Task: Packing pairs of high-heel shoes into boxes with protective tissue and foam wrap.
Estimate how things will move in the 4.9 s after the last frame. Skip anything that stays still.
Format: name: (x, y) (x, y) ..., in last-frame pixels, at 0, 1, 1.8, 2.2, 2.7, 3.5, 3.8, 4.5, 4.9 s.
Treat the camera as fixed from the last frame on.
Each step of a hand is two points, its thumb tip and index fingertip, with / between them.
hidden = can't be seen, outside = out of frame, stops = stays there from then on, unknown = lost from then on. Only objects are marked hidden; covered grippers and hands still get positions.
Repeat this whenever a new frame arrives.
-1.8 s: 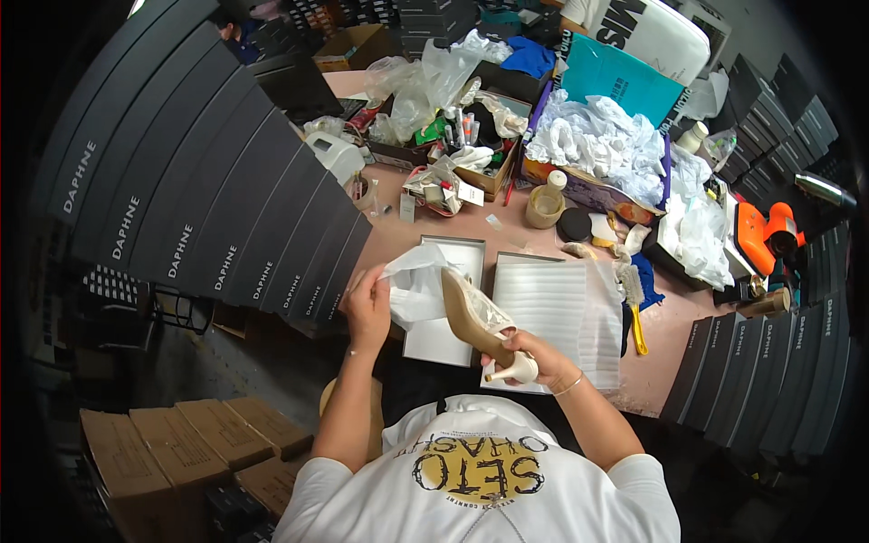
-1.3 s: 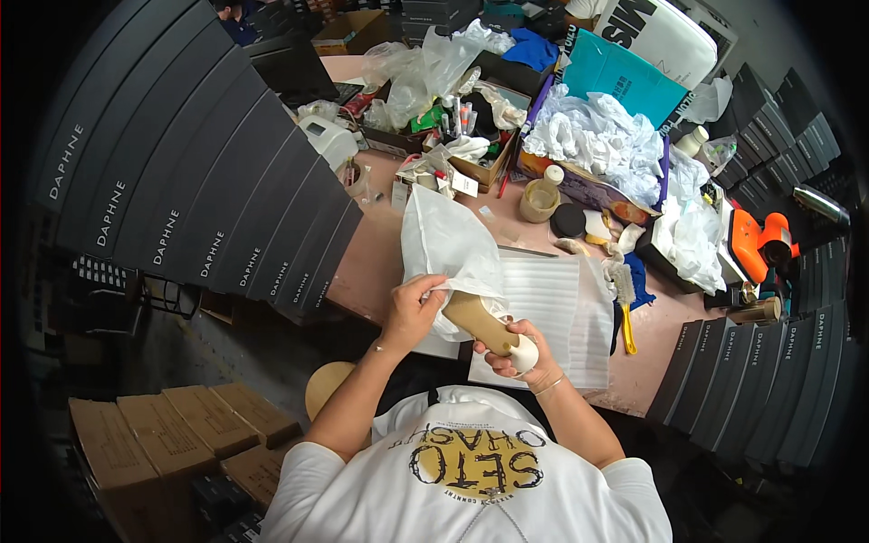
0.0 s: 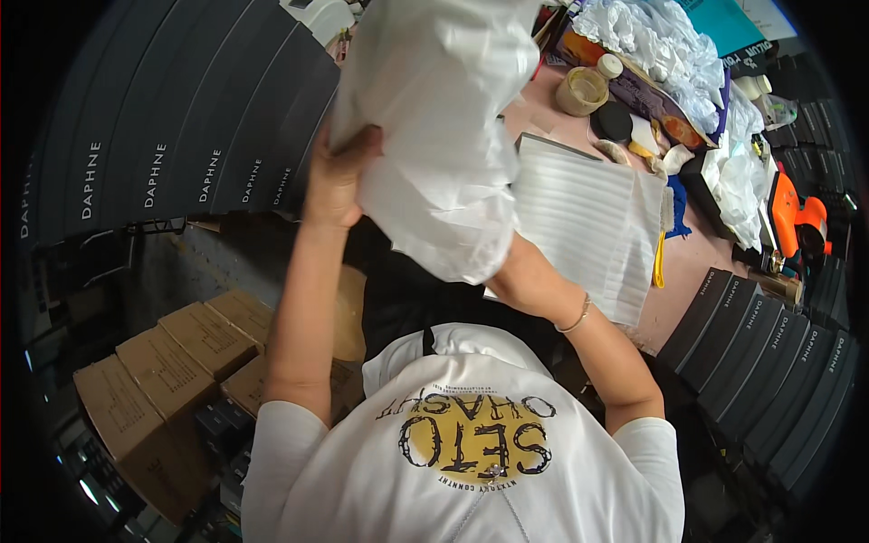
white shoe dust bag: (434, 136) (542, 200) hidden hidden hidden hidden hidden hidden hidden
white foam wrap sheet: (584, 231) (591, 240) (546, 209) (524, 184) hidden hidden hidden hidden hidden
gray shoebox base: (554, 147) (554, 147) (554, 147) (513, 203) (512, 223) (810, 416) hidden hidden hidden
gray Daphne shoebox lid: (506, 344) (506, 344) (665, 238) (623, 273) (567, 261) hidden hidden hidden hidden
left hand: (384, 139)/(368, 96) (545, 242)/(538, 229) (478, 248)/(479, 255) (527, 269)/(508, 227) (479, 220)/(479, 227) unknown
right hand: (481, 252)/(467, 210) (560, 306)/(562, 300) (546, 249)/(551, 221) (583, 245)/(599, 229) (547, 228)/(555, 235) unknown

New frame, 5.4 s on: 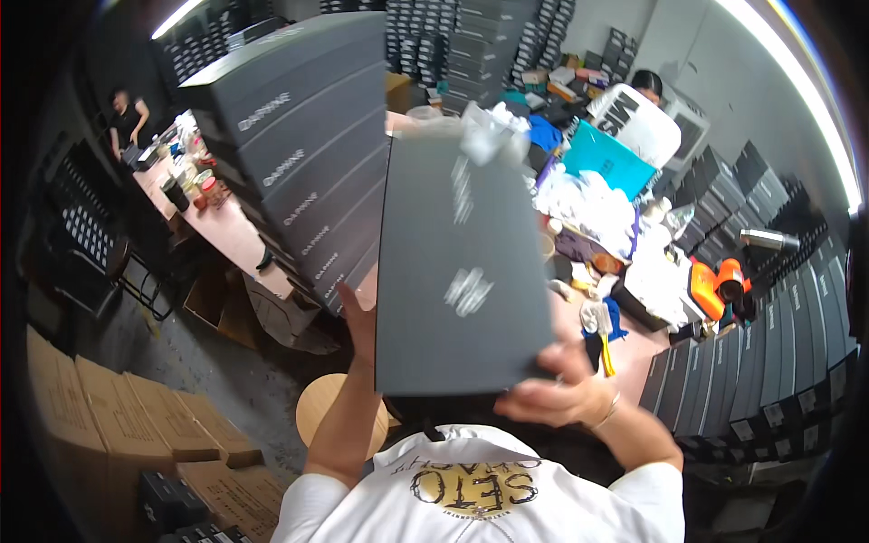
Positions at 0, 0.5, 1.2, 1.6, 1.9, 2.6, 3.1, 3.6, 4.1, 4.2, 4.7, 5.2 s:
gray shoebox base: (462, 285) (518, 339) (551, 303) stops
gray Daphne shoebox lid with green sticker: (462, 265) (515, 335) (507, 296) (460, 284) stops
white shoe dust bag: hidden hidden (531, 321) (528, 323) (523, 331) (535, 290) (507, 282) (502, 287) (506, 299) (508, 320) (427, 254) (452, 267)
gold glitter high-heel shoe: hidden hidden hidden hidden hidden hidden hidden hidden (495, 261) (529, 309) (552, 313) (497, 319)
left hand: (345, 294)/(414, 272) (472, 342)/(473, 347) (440, 298)/(441, 296) (494, 354)/(501, 338) (504, 389)/(510, 369) (517, 325)/(527, 338) (475, 321)/(495, 330) (485, 313)/(498, 309) (472, 315)/(478, 315) (468, 326)/(470, 321) (419, 280)/(412, 275) (488, 309)/(493, 314)
right hand: (507, 398)/(518, 399) (521, 382)/(530, 372) (492, 363)/(501, 350) (528, 347)/(549, 319) (528, 335)/(535, 313) (564, 307)/(575, 290) (515, 353)/(518, 354) (500, 376)/(505, 376) (523, 375)/(527, 373) (557, 329)/(560, 313) (564, 341)/(567, 336) (496, 376)/(514, 337)

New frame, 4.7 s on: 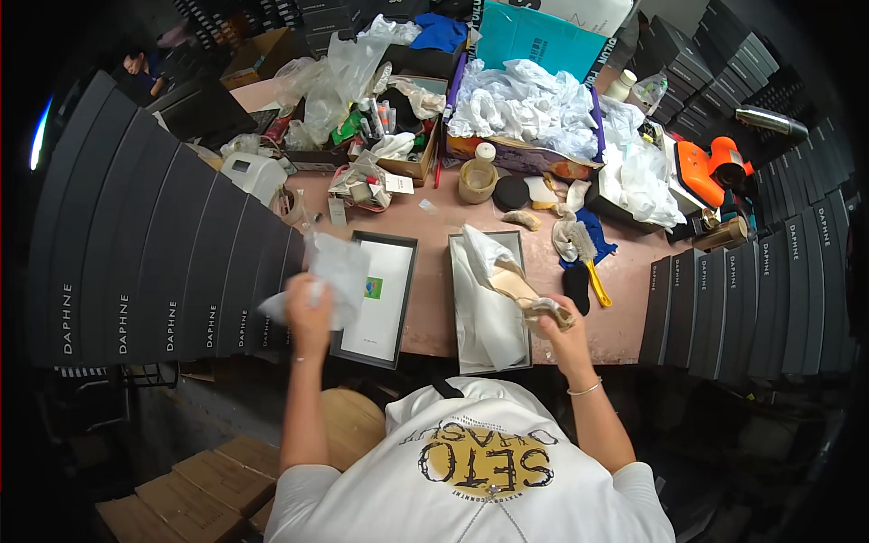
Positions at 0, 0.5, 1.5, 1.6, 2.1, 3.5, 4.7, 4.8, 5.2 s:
white shoe dust bag: (326, 282) (357, 288) (419, 299) (370, 260) stops
gold glitter high-heel shoe: (513, 282) (445, 311) (519, 312) (520, 313) (470, 318) (384, 283) (372, 280) stops
white shoe dust bag: (486, 319) (486, 319) (486, 319) (486, 319) (486, 319) (486, 307) (426, 326) (432, 324) (438, 327)
left hand: (340, 295)/(331, 292) (435, 294)/(445, 292) (395, 245)/(368, 221) (396, 256)/(369, 231) (451, 319)/(472, 313) (394, 267)/(388, 265) (363, 294)/(386, 284) (366, 290)/(389, 283) (374, 283)/(397, 275)
right hand: (535, 321)/(539, 304) (459, 394)/(469, 340) (573, 330)/(538, 316) (572, 331)/(536, 317) (530, 337)/(494, 328) (465, 348)/(463, 331) (502, 336)/(499, 325) (519, 326)/(513, 323) (505, 335)/(507, 327)

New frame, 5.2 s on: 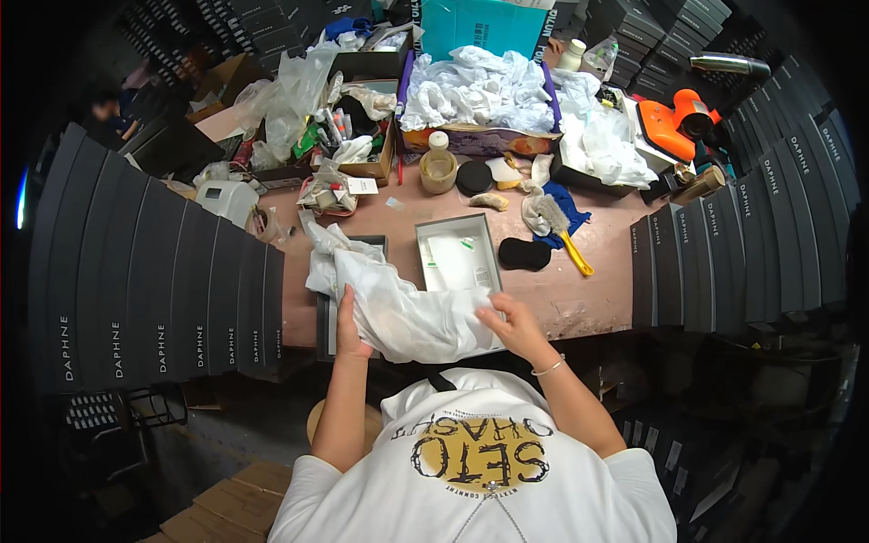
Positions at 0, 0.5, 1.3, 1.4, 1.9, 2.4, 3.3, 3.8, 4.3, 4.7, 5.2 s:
gray shoebox base: (459, 265) (459, 265) (459, 265) (459, 265) (459, 265) (459, 265) (459, 265) (470, 279) (475, 256) (469, 256) (459, 261)
white shoe dust bag: (414, 319) (414, 340) (445, 318) (463, 322) (426, 279) (487, 332) (461, 301) (474, 304) stops
gold glitter high-heel shoe: hidden hidden hidden hidden (557, 386) (592, 448) (540, 337) (537, 280) (567, 246) (563, 244) (481, 283)
white tissue paper toe wrap: hidden hidden hidden hidden (539, 343) (593, 422) (546, 287) (522, 242) (547, 208) (541, 202) (465, 233)
left hand: (345, 284)/(369, 274) (340, 292)/(364, 286) (387, 292)/(407, 292) (398, 272)/(417, 275) (305, 205)/(333, 189) (455, 291)/(452, 281) (484, 328)/(488, 311) (465, 354)/(459, 352) (463, 257)/(452, 268) (465, 264)/(454, 273) (444, 288)/(444, 272)
right hand: (482, 317)/(483, 309) (451, 370)/(442, 359) (474, 340)/(473, 320) (491, 341)/(491, 319) (579, 415)/(588, 414) (598, 471)/(594, 465) (535, 386)/(550, 389) (572, 315)/(566, 316) (617, 267)/(585, 258) (611, 268)/(580, 256) (502, 348)/(519, 336)

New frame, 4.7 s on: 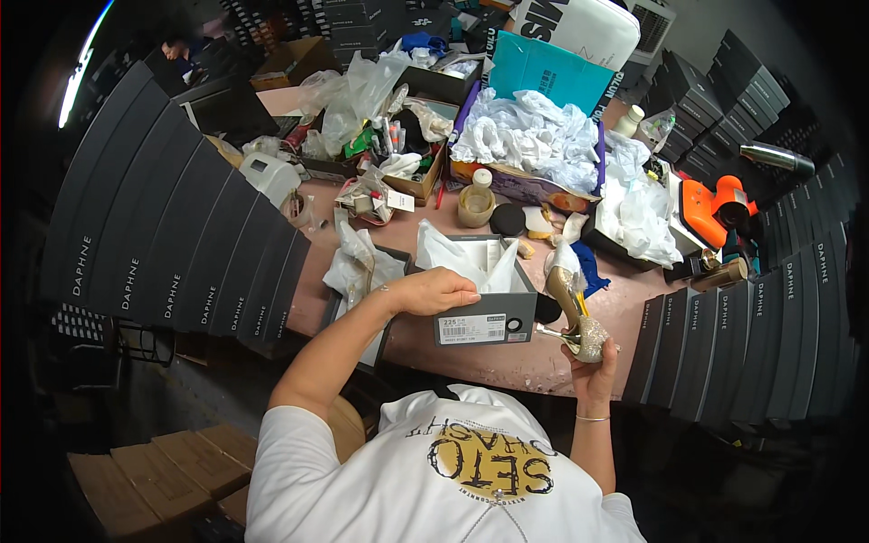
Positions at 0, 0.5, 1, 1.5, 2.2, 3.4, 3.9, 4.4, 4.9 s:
gold glitter high-heel shoe: (573, 305) (487, 323) (450, 331) (480, 323) (451, 297) (424, 293) (433, 290) (449, 300) (445, 322)
white tissue paper toe wrap: (563, 261) (485, 272) (437, 283) (442, 286) (413, 267) (386, 265) (409, 247) (426, 260) (436, 262)
black oval sponge: (546, 308) (546, 308) (546, 308) (546, 308) (546, 308) (473, 338) (524, 297) (533, 295) (533, 295)
left hand: (477, 302)/(465, 308) (452, 318)/(456, 303) (417, 271)/(444, 267) (429, 289)/(442, 290) (462, 307)/(475, 303) (415, 286)/(435, 279) (427, 290)/(450, 285) (434, 307)/(441, 291) (434, 305)/(455, 307)
right hand: (612, 339)/(587, 320) (489, 388)/(509, 382) (475, 388)/(487, 380) (543, 337)/(504, 331) (519, 331)/(502, 324) (484, 354)/(470, 337) (521, 316)/(527, 288) (475, 363)/(486, 336) (465, 395)/(477, 338)

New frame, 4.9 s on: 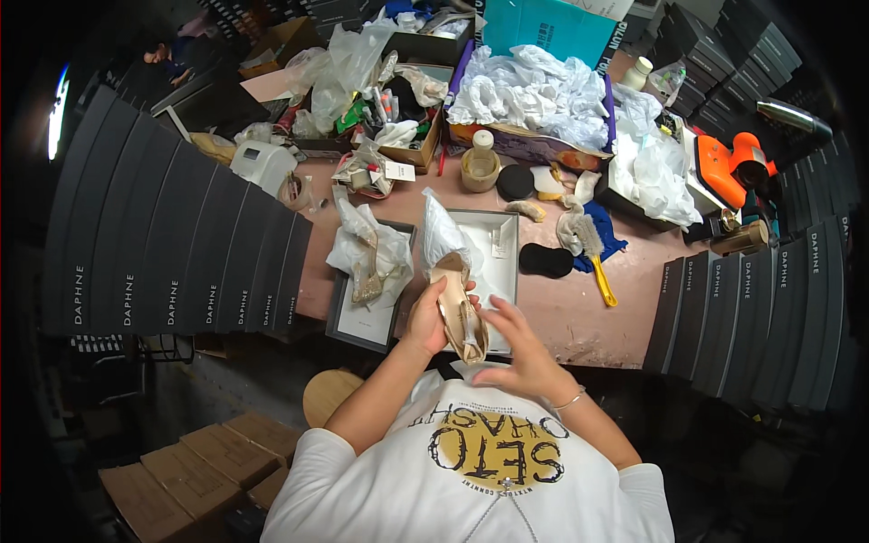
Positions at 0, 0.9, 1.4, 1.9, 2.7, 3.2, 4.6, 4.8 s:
gold glitter high-heel shoe: (455, 296) (475, 343) (479, 336) (487, 353) (482, 348) (487, 357) (449, 363) (444, 362)
white tissue paper toe wrap: (441, 233) (459, 286) (484, 303) (501, 297) (485, 279) (486, 277) (468, 314) (474, 327)
left hand: (442, 279)/(464, 279) (443, 284)/(463, 283) (443, 285)/(471, 290) (460, 282)/(483, 290) (452, 266)/(455, 252) (447, 263)/(462, 255) (451, 366)/(467, 328) (452, 361)/(464, 328)
right hand: (478, 375)/(487, 314) (468, 323)/(472, 315) (530, 308)/(529, 302) (535, 295)/(535, 304) (449, 276)/(452, 315) (454, 300)/(457, 325) (511, 357)/(497, 342) (513, 356)/(499, 341)

